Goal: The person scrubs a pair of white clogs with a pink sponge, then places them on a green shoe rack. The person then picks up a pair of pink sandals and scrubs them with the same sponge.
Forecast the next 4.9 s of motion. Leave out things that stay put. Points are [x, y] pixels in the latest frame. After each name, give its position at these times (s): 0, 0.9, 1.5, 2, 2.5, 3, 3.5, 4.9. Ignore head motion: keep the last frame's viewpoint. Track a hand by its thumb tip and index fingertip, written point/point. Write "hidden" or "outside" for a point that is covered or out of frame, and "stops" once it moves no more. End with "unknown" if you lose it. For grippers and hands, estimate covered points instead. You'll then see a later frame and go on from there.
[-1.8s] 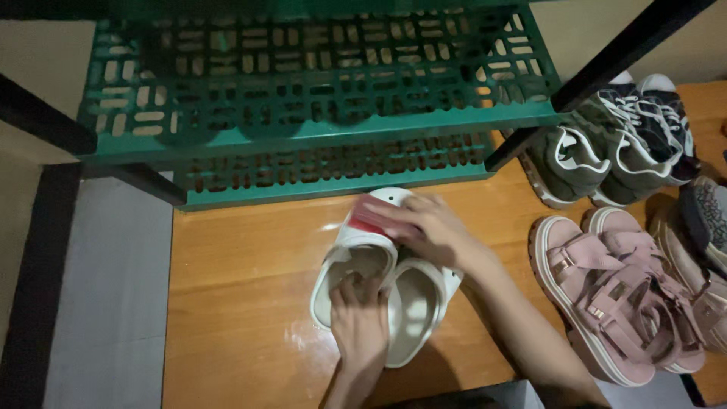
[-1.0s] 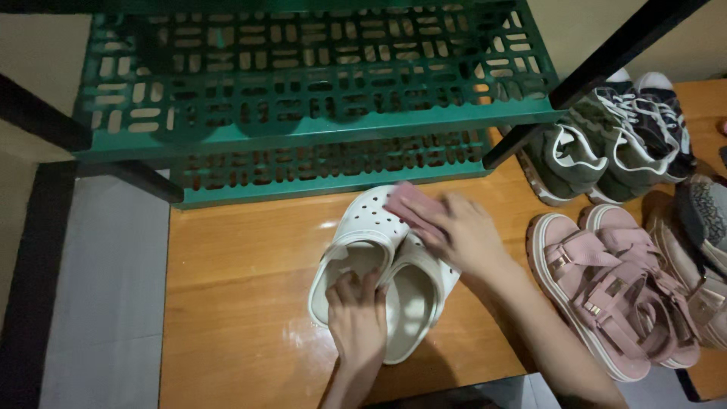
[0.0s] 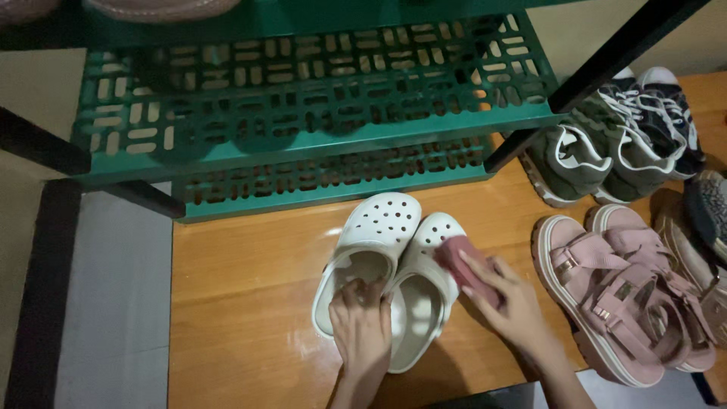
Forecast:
pink scrubbing sponge: [468, 270] [465, 309] [463, 320] [511, 213] stops
white clog, left foot: [366, 257] [369, 257] [363, 262] [364, 277] [335, 256] [239, 235] hidden hidden
white clog, right foot: [423, 289] [426, 285] [426, 285] [432, 282] [407, 243] [377, 184] outside outside
left hand: [388, 301]/[380, 279] [390, 301]/[382, 280] [394, 310]/[381, 281] [398, 359]/[330, 300] [367, 322]/[298, 286] [303, 305]/[198, 271] unknown
right hand: [469, 297]/[464, 256] [462, 328]/[481, 288] [463, 327]/[484, 288] [458, 336]/[481, 286] [388, 317]/[445, 258] [366, 289]/[434, 203] unknown

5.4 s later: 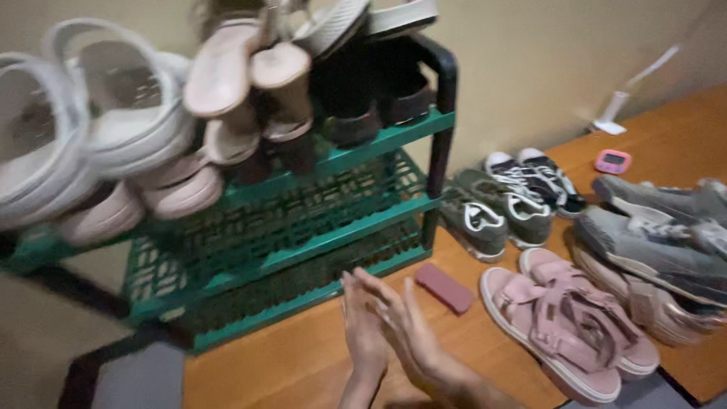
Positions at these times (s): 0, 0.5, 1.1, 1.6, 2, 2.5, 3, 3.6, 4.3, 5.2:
pink scrubbing sponge: [443, 287] [443, 287] [443, 287] [443, 287] [443, 287] [443, 287] [434, 293] [416, 293] [420, 290] [435, 275]
pink sandal, left foot: [548, 335] [548, 335] [567, 356] [545, 355] [424, 360] [310, 387] [303, 392] [276, 401] stops
pink sandal, right foot: [591, 307] [591, 307] [612, 327] [597, 326] [480, 326] [364, 342] [360, 362] [354, 359] [369, 299] [387, 309]
left hand: [377, 306]/[356, 280] [472, 337]/[472, 305] outside/[596, 369] outside/[558, 363] outside/[440, 377] outside/[246, 406] outside/[321, 408] [363, 372]/[322, 352] [357, 330]/[327, 290] [359, 327]/[349, 303]
right hand: [402, 296]/[362, 290] [478, 321]/[443, 317] outside/[626, 367] [610, 405]/[611, 363] outside/[504, 368] outside/[372, 372] [435, 310]/[438, 274] [417, 302]/[416, 273] [417, 304]/[426, 274] [434, 286]/[438, 261]

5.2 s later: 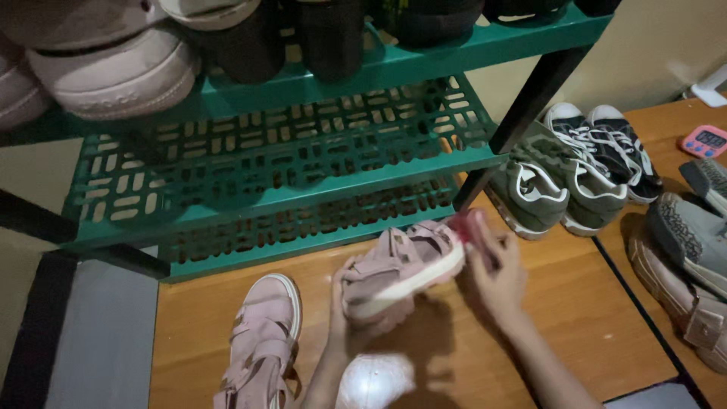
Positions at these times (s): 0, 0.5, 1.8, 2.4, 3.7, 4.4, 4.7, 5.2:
pink scrubbing sponge: [474, 237] [450, 255] [479, 236] [455, 249] [412, 295] [388, 308] [473, 223] [410, 304]
left hand: [368, 298]/[350, 258] [386, 322]/[348, 263] [398, 325]/[363, 266] [383, 316]/[352, 264] [361, 296]/[350, 271] [351, 297]/[345, 271] [362, 310]/[352, 273] [355, 293]/[378, 283]
right hand: [466, 249]/[476, 218] [444, 270]/[450, 242] [472, 251]/[480, 222] [445, 270]/[448, 252] [412, 312]/[402, 290] [392, 316]/[391, 287] [469, 235]/[474, 211] [401, 318]/[403, 291]

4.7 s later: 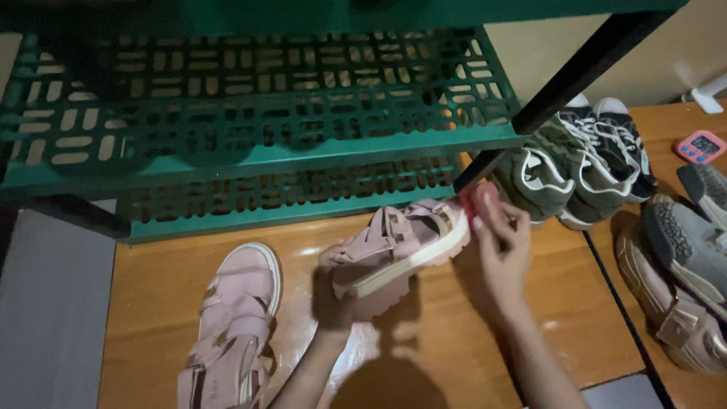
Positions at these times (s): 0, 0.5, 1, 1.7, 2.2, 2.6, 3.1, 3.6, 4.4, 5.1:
pink scrubbing sponge: [483, 210] [411, 292] [381, 317] [469, 239] [434, 256] [438, 250] [476, 209] [437, 261] [467, 228] [474, 234]
pink sandal, right foot: [400, 252] [399, 247] [405, 250] [398, 256] [397, 254] [395, 254] [394, 253] [382, 258] [379, 258] [384, 250]
left hand: [356, 293]/[343, 252] [344, 273]/[367, 263] [351, 276]/[363, 265] [318, 273]/[352, 263] [338, 276]/[341, 263] [339, 261]/[339, 257] [333, 261]/[333, 256] [326, 269]/[321, 256] stops
right hand: [476, 222]/[485, 197] [397, 304]/[403, 277] [377, 331]/[384, 297] [458, 257]/[461, 232] [420, 282]/[420, 257] [427, 269]/[426, 250] [482, 223]/[483, 200] [439, 285]/[434, 263] [458, 245]/[460, 223] [461, 247]/[467, 220]

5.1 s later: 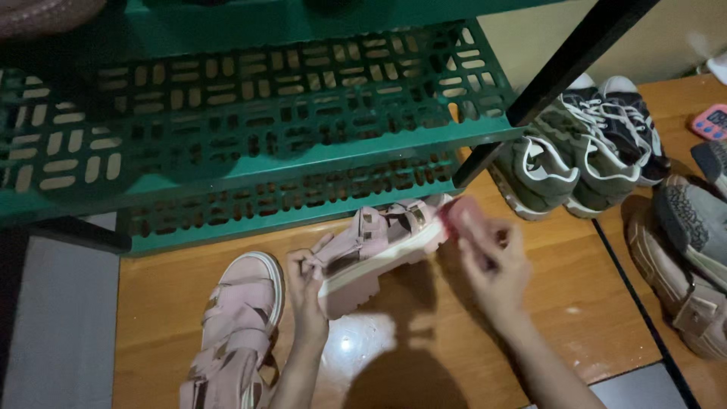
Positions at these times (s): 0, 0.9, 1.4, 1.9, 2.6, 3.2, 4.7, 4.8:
pink scrubbing sponge: [473, 229] [398, 291] [455, 238] [468, 223] [444, 237] [402, 274] [450, 233] [463, 229]
pink sandal, right foot: [381, 250] [390, 250] [389, 259] [394, 261] [388, 258] [385, 247] [380, 261] [381, 263]
left hand: [320, 269]/[314, 259] [327, 270]/[322, 266] [342, 282]/[337, 270] [333, 287]/[340, 273] [328, 284]/[335, 272] [316, 278]/[323, 271] [320, 276]/[330, 271] [322, 278]/[332, 271]
right hand: [460, 244]/[463, 216] [400, 332]/[406, 284] [447, 252]/[451, 223] [460, 240]/[467, 211] [439, 257]/[442, 235] [391, 316]/[383, 292] [450, 266]/[449, 234] [460, 254]/[462, 217]

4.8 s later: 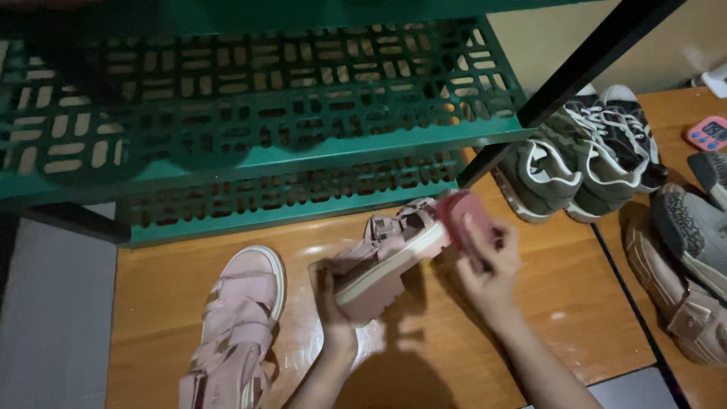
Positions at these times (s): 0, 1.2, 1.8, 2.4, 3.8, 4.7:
pink scrubbing sponge: [469, 227] [385, 314] [393, 306] [453, 250] [521, 299] [481, 255]
pink sandal, right foot: [385, 259] [400, 244] [401, 245] [394, 250] [422, 325] [420, 326]
left hand: [326, 273]/[335, 266] [327, 274]/[334, 270] [328, 270]/[336, 265] [356, 267]/[335, 243] [384, 325]/[405, 323] [403, 330]/[418, 314]
right hand: [466, 252]/[469, 215] [386, 327]/[405, 292] [400, 321]/[391, 301] [452, 290]/[455, 252] [527, 305]/[516, 281] [486, 257]/[477, 244]

